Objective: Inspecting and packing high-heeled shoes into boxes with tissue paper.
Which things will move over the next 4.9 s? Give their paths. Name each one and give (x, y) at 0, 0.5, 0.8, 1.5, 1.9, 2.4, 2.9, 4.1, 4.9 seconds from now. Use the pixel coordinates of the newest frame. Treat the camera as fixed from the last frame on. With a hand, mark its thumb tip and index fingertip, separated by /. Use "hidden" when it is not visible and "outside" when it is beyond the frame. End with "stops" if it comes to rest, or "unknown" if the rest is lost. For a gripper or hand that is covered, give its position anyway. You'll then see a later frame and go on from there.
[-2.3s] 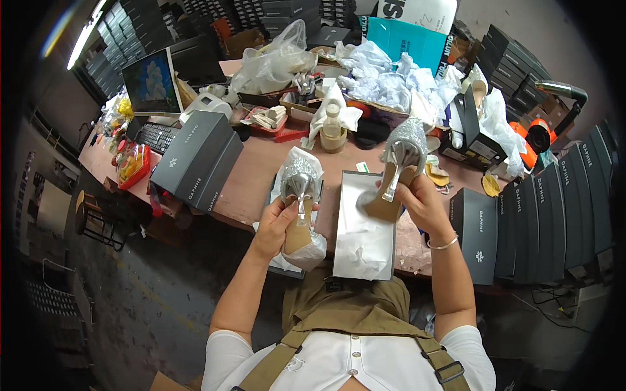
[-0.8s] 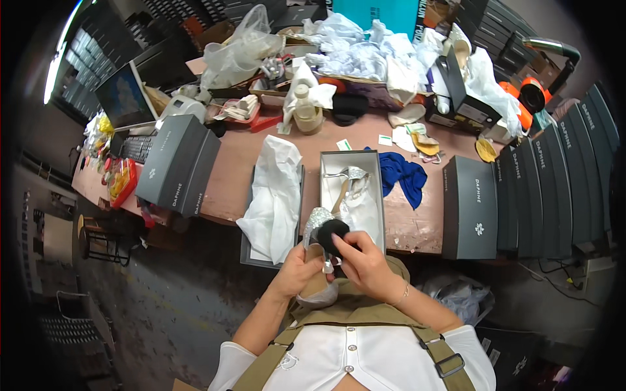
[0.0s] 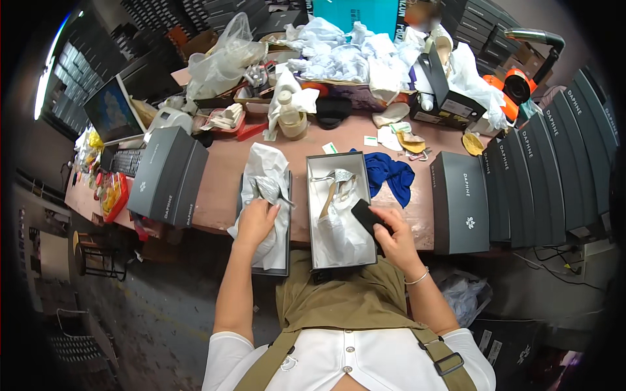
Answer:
silver glitter high-heeled shoe: (266, 200) (278, 220) stops
silver glitter high-heeled shoe: (335, 205) (341, 199) (334, 215) (321, 227) (338, 225) (338, 210) (317, 231) (320, 231) (309, 219)
black polishing sponge: (368, 218) (372, 227) (381, 213) (330, 250) (370, 201) (334, 218) (360, 221) (337, 242) (341, 234)
left hand: (276, 203)/(271, 199) (338, 192)/(325, 183) (320, 190)/(329, 191) (309, 216)/(316, 208) (325, 232)/(317, 216) (320, 234)/(309, 219) (302, 217)/(307, 209) (302, 225)/(306, 215) (317, 241)/(309, 215)
right hand: (378, 227)/(373, 208) (380, 233)/(376, 216) (388, 221)/(386, 202) (351, 258)/(337, 249) (379, 226)/(370, 205) (353, 235)/(342, 218) (358, 233)/(358, 207) (341, 249)/(337, 240) (339, 236)/(337, 225)

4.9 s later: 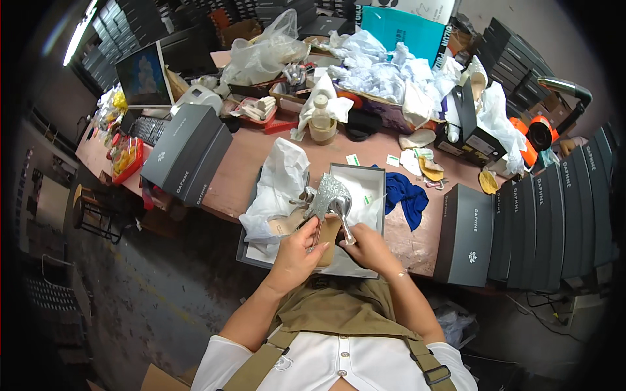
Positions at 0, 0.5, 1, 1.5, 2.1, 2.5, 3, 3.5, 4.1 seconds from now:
silver glitter high-heeled shoe: (330, 222) (347, 232) (431, 235) (414, 230) (431, 233) (411, 280) (370, 274) (379, 255) hidden
black polishing sponge: (349, 244) (441, 208) stops
white tissue shoe bag: (352, 262) (352, 262) (358, 241) (363, 198) (359, 197) (373, 184) (358, 191) (358, 192) (390, 202)
left hand: (326, 246)/(323, 220) (318, 259)/(330, 246) (364, 229)/(357, 199) (351, 122)/(353, 115) (326, 224)/(330, 214) (366, 193)/(372, 184) (335, 191)/(334, 185) (352, 219)/(351, 214) (380, 268)/(383, 261)
right hand: (346, 245)/(346, 235) (408, 214)/(408, 193) (453, 284)/(439, 253) (445, 270)/(427, 247) (455, 266)/(442, 254) (463, 309)/(435, 292) (428, 296)/(399, 290) (417, 275)/(387, 255) (378, 252)/(375, 228)

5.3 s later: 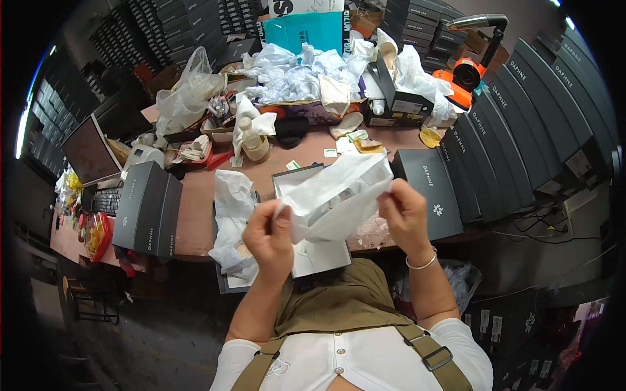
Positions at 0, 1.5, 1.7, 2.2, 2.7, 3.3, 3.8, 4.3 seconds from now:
silver glitter high-heeled shoe: (244, 250) (309, 223) (334, 214) (300, 223) (306, 235) hidden hidden hidden
white tissue shoe bag: (335, 198) (369, 172) stops
white tissue shoe bag: (232, 217) (241, 235) (241, 225) (274, 203) (276, 209) (281, 212) (303, 233) (233, 213)
left hand: (285, 216)/(284, 214) (246, 189)/(243, 175) (239, 176)/(236, 177) (244, 218)/(246, 209) (274, 241)/(290, 221) (334, 279)/(351, 260) (297, 289)/(265, 259) (260, 251)/(242, 237)
right hand: (379, 200)/(377, 193) (340, 273)/(322, 245) (364, 273)/(339, 238) (336, 236)/(306, 213) (361, 254)/(320, 230) (297, 226)/(290, 201) (297, 219)/(286, 197) (327, 250)/(301, 248)

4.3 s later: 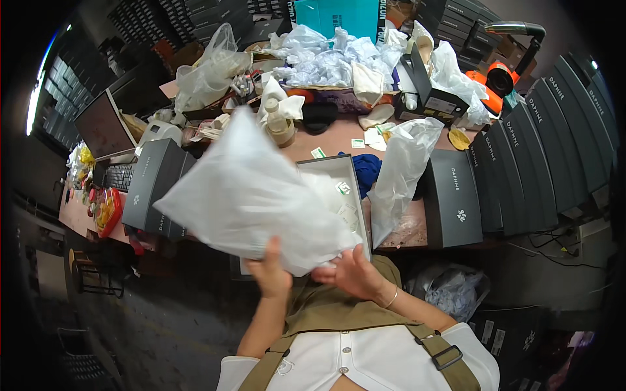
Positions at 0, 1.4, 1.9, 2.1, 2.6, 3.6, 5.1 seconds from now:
white tissue shoe bag: (401, 178) (401, 178) (395, 200) (415, 189) (399, 196) (336, 200) (330, 214)
white tissue shoe bag: (254, 200) (336, 226) (324, 219) stops
gray shoebox base with white interior: (335, 207) (335, 207) (335, 207) (335, 207) (335, 207) (335, 207) (322, 219)
gray Daphne shoebox lid: (252, 256) (252, 256) (252, 256) (252, 256) (252, 256) (252, 256) (242, 229)
left hand: (280, 243)/(262, 226) (331, 218)/(339, 207) (401, 185)/(396, 153) (412, 161)/(415, 158) (392, 210)/(396, 189) (335, 212)/(332, 203) (277, 237)/(268, 245)
right hand: (351, 248)/(322, 242) (423, 162)/(448, 141) (415, 164)/(410, 150) (457, 217)/(463, 154) (419, 207)/(407, 193) (340, 191)/(341, 180) (356, 206)/(359, 191)

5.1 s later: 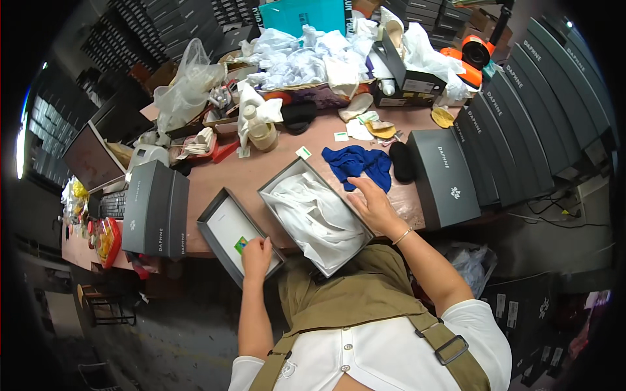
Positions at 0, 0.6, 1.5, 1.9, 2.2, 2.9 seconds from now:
gray shoebox base with white interior: (316, 216) (307, 220) (355, 193) (434, 176) stops
gray Daphne shoebox lid: (238, 238) (330, 204) (361, 184) (461, 166) stops
closed gray Daphne shoebox: (148, 208) (148, 208) (148, 208) (148, 208) (141, 217) (319, 216)
left hand: (275, 241)/(267, 250) (298, 246)/(289, 234) (335, 225)/(336, 210) (168, 227)/(151, 232) (130, 247)/(135, 249) (281, 254)/(274, 246)
right hand: (348, 199)/(348, 182) (347, 197)/(348, 190) (409, 185)/(399, 175) (475, 178)/(471, 164) (331, 261)/(325, 242) (336, 230)/(342, 220)

